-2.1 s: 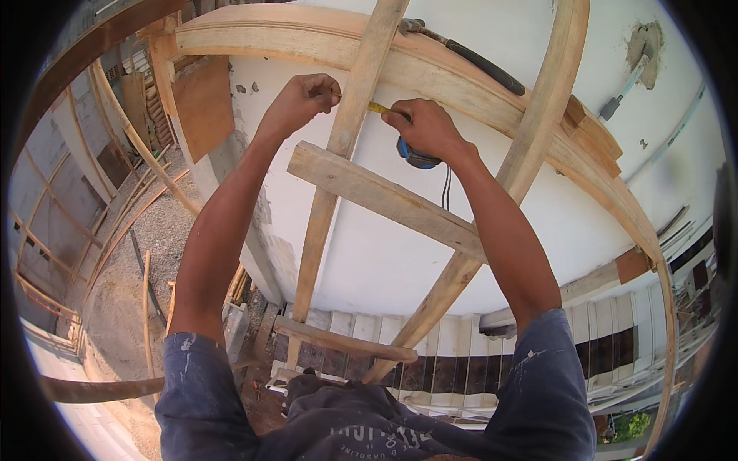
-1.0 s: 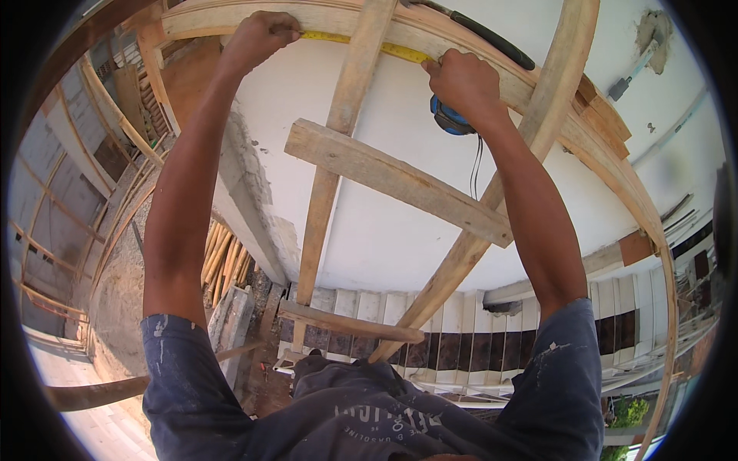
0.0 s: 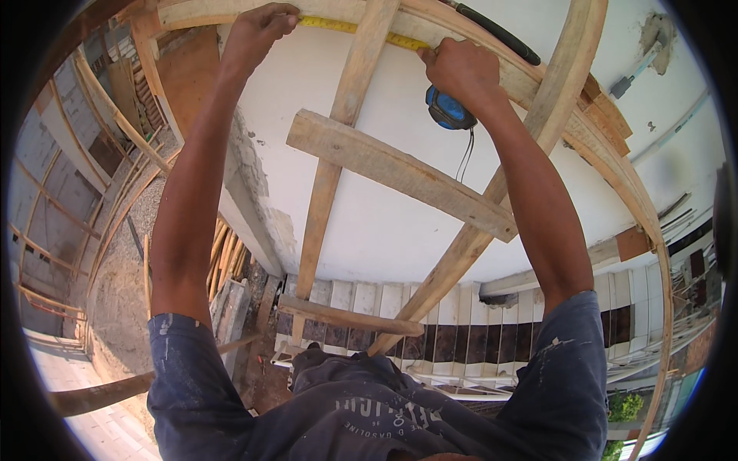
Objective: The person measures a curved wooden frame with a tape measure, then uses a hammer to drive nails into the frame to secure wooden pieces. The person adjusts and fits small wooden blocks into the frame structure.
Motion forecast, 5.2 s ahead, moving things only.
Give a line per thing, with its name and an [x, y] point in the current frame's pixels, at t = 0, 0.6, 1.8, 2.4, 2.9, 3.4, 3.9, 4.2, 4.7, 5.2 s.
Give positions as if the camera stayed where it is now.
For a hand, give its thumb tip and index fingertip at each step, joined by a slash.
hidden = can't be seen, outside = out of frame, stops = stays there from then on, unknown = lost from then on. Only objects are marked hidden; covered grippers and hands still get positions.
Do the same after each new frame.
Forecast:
left hand: [295, 20]/[291, 15] [296, 22]/[291, 22] [296, 21]/[297, 25] [295, 13]/[298, 17] [293, 28]/[296, 31] [297, 10]/[301, 17] [296, 9]/[300, 14] [291, 24]/[294, 27] [293, 14]/[291, 17] [294, 14]/[297, 17]
right hand: [419, 52]/[445, 64] [424, 56]/[444, 68] [427, 58]/[451, 72] [428, 57]/[453, 71] [430, 60]/[454, 77] [432, 61]/[455, 81] [432, 58]/[454, 79] [428, 59]/[453, 78] [425, 54]/[448, 72] [429, 59]/[453, 79]

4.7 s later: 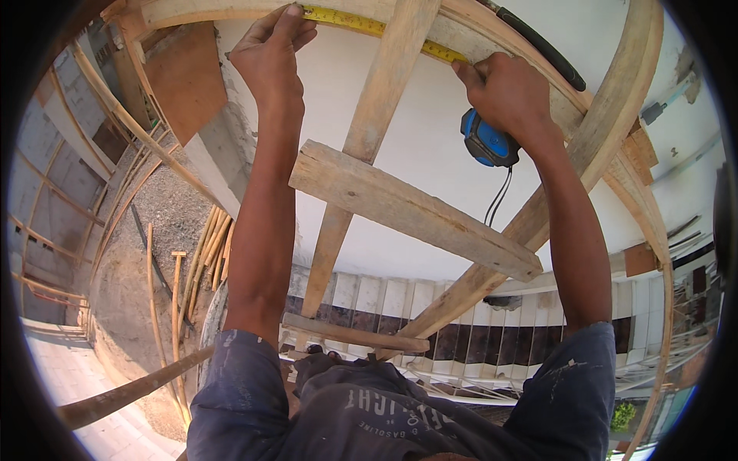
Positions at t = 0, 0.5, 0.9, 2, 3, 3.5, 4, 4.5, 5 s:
blue tape measure: [489, 138] [489, 140] [490, 139] [564, 262] hidden hidden [555, 45] stops
short wooden block: [642, 142] [642, 142] [642, 142] [642, 142] [642, 142] [642, 142] [636, 132] [659, 141] [708, 247]
left hand: [297, 9]/[295, 11] [298, 9]/[302, 11] [299, 11]/[302, 16] [239, 91]/[248, 87] [477, 205]/[449, 215] [466, 202]/[447, 207] [466, 200]/[446, 208] [466, 202]/[448, 207] [456, 193]/[436, 207]
right hand: [456, 65]/[481, 86] [461, 71]/[486, 96] [464, 71]/[490, 94] [527, 236]/[546, 191] outside [533, 32]/[537, 28] [638, 129]/[643, 106] [652, 153]/[671, 135] unknown

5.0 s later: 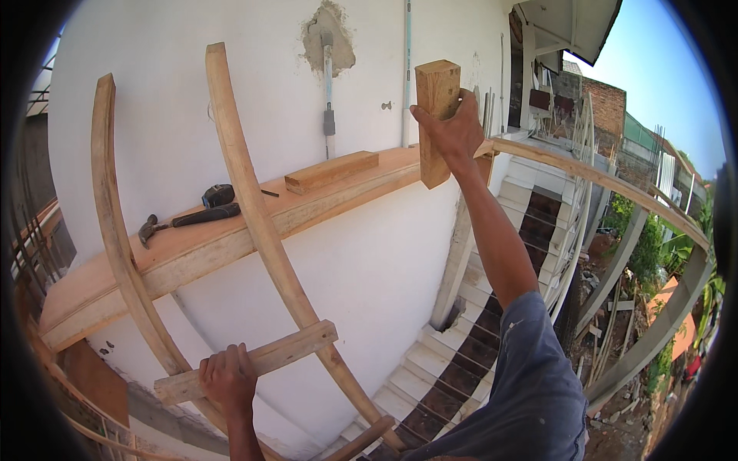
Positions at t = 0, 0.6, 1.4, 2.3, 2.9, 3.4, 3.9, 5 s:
short wooden block: [437, 121] [402, 189] [252, 380] [199, 442] [129, 380] [128, 380] [119, 368] [117, 367]
left hand: [238, 345]/[238, 361] [236, 344]/[234, 352] outside/[273, 424] outside [134, 356]/[136, 363] [131, 365]/[135, 359] [129, 356]/[122, 340] [123, 360]/[118, 333]
right hand: [415, 111]/[457, 96] [393, 123]/[410, 132] [270, 284]/[199, 297] [220, 319]/[241, 304] [229, 310]/[252, 292] [239, 304]/[258, 284] [242, 301]/[262, 281] [225, 326]/[244, 318]

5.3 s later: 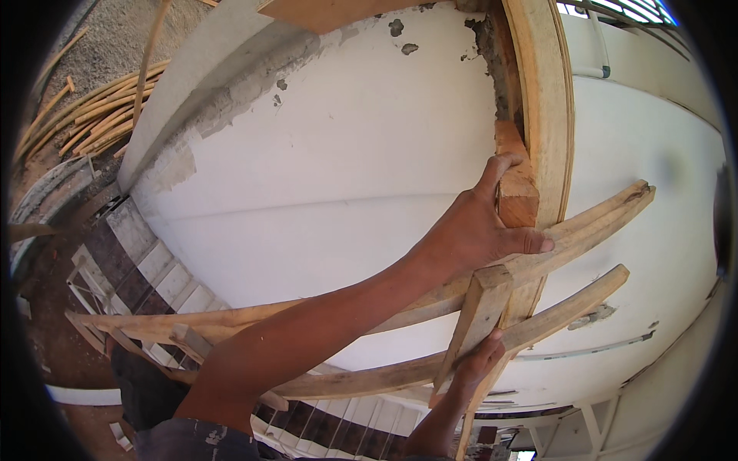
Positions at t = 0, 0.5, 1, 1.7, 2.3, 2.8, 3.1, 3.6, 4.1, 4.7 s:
short wooden block: [515, 175] [521, 182] [523, 177] [518, 188] [527, 184] [519, 187] [520, 187] [516, 192] [573, 238] [601, 105]
left hand: [557, 254]/[513, 159] [561, 247]/[508, 154] [571, 244]/[497, 138] [556, 237]/[515, 172] [561, 269]/[522, 180] [548, 253]/[514, 182] [547, 257]/[520, 186] [548, 255]/[515, 178] [544, 337]/[511, 188] [611, 103]/[575, 60]
right hand: [501, 332]/[474, 329] [487, 328]/[460, 325] [487, 327]/[462, 324] [484, 326]/[461, 326] [506, 344]/[494, 344] [497, 346]/[485, 342] [497, 344]/[483, 341] [485, 333]/[459, 333] [470, 319]/[455, 328] [470, 317]/[450, 323]

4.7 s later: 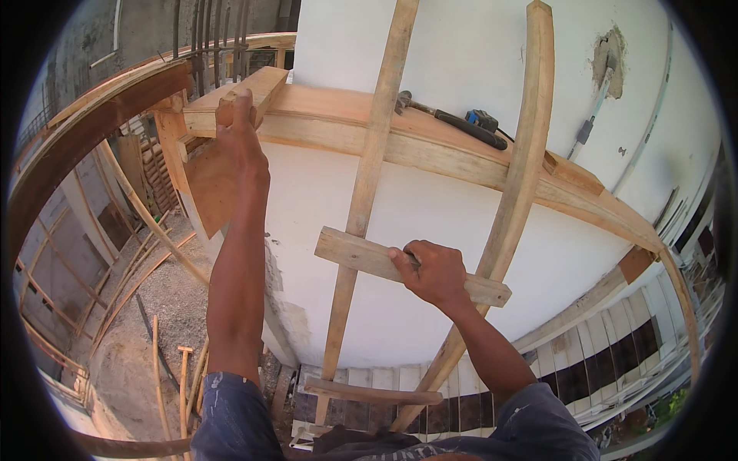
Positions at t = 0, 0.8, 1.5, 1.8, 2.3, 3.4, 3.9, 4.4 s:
claw hammer with black handle: [452, 120] [445, 115] [465, 230] [377, 179] [363, 134] [361, 139] [360, 138] [360, 148]
left hand: [247, 93]/[240, 97] [403, 271]/[397, 258] [370, 315]/[342, 291] [359, 314]/[346, 294] [355, 313]/[345, 298] [362, 317]/[345, 298] [357, 314]/[347, 297] [363, 318]/[343, 298]
right hand: [392, 251]/[410, 260] [444, 118]/[456, 121] [455, 228]/[469, 239] [395, 183]/[405, 183] [375, 152]/[392, 149] [372, 163]/[388, 156] stops

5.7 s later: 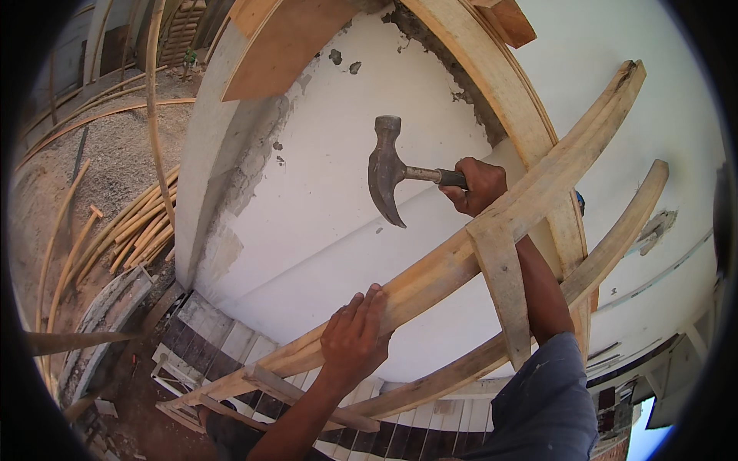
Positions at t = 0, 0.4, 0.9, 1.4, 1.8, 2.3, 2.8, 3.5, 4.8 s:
claw hammer with black handle: [424, 175] [449, 159] [444, 179] [437, 204] [438, 194] [469, 135] [444, 143] [459, 134] [450, 151]
left hand: [382, 326]/[380, 292] [390, 314]/[385, 285] [402, 307]/[392, 278] [383, 323]/[381, 293] [385, 324]/[383, 293] [382, 324]/[382, 293] [381, 322]/[380, 292] [383, 324]/[383, 293] [382, 318]/[378, 288]
right hand: [453, 177]/[470, 178] [464, 174]/[473, 176] [467, 144]/[473, 153] [456, 196]/[472, 188] [458, 170]/[475, 171] [465, 157]/[484, 168] [454, 166]/[474, 174] [463, 160]/[481, 167] [465, 178]/[483, 189]

